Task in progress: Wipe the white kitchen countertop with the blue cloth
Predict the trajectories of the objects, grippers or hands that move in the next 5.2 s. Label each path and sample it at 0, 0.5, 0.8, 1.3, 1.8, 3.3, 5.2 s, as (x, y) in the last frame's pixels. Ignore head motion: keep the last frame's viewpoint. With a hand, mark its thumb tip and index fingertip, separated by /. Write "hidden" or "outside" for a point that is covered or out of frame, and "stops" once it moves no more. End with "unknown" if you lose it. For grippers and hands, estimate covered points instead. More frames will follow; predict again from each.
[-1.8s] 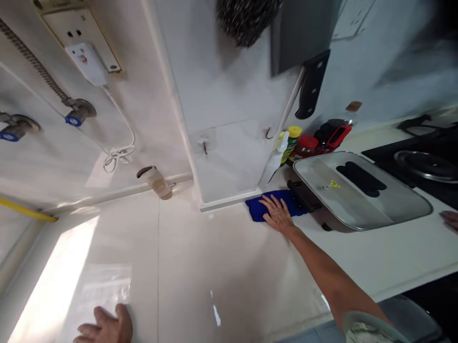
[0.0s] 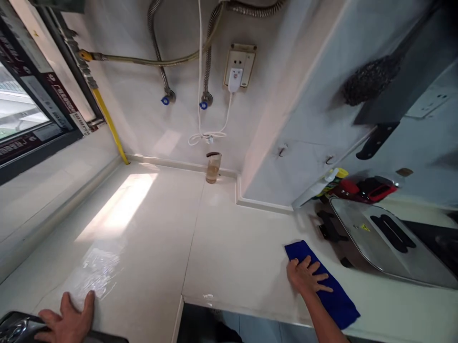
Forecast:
blue cloth: (322, 284) (215, 223) (218, 245) (224, 219) (226, 195) (188, 262) (121, 197)
left hand: (88, 290)/(70, 291) (99, 288)/(68, 295) (100, 287)/(67, 296) (99, 287)/(68, 296) (94, 287)/(69, 298) (89, 297)/(67, 303) (95, 306)/(73, 309)
right hand: (296, 260)/(309, 257) (210, 236)/(206, 221) (224, 252)/(211, 243) (218, 213)/(221, 201) (218, 192)/(223, 184) (179, 261)/(172, 245) (113, 201)/(116, 191)

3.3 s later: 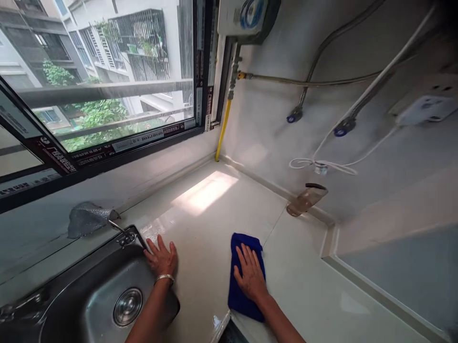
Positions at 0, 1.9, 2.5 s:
blue cloth: (247, 275) (205, 181) (153, 222)
left hand: (170, 243)/(158, 237) (168, 252)/(157, 243) (171, 250)/(162, 246)
right hand: (237, 267)/(237, 247) (199, 182)/(203, 175) (153, 229)/(142, 223)

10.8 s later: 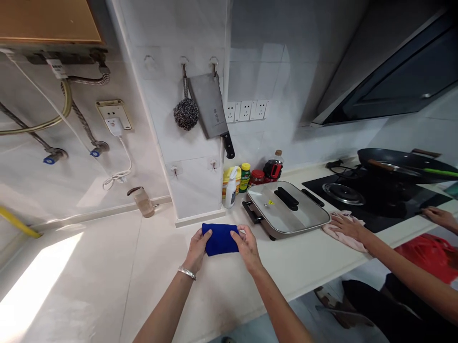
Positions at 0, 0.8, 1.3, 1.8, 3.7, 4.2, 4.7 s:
blue cloth: (220, 239) (210, 286) (206, 272) (254, 255) (168, 261) (260, 270) (273, 277)
left hand: (212, 231)/(213, 230) (197, 289)/(193, 284) (151, 295)/(149, 286) outside outside unknown
right hand: (232, 232)/(235, 232) (220, 288)/(218, 288) (211, 271)/(212, 256) (249, 253)/(253, 242) (163, 264)/(163, 248) (258, 271)/(258, 254) (270, 283)/(270, 264)

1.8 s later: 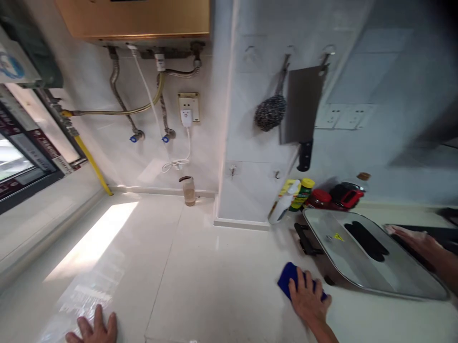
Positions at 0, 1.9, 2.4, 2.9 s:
blue cloth: (298, 285) (202, 251) (307, 308) (324, 325)
right hand: (293, 280)/(298, 269) (197, 253)/(199, 237) (303, 308)/(306, 288) (319, 330)/(322, 307)

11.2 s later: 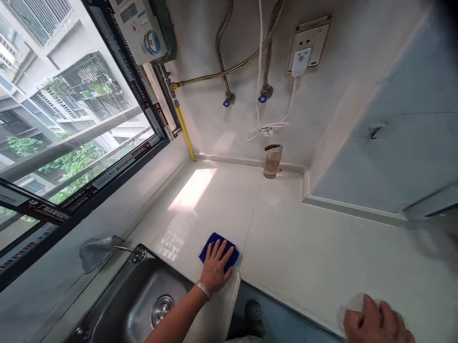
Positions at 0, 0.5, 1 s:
blue cloth: (218, 252) (153, 234) (160, 214)
left hand: (229, 267)/(233, 248) (165, 228)/(157, 221) (173, 207)/(162, 204)

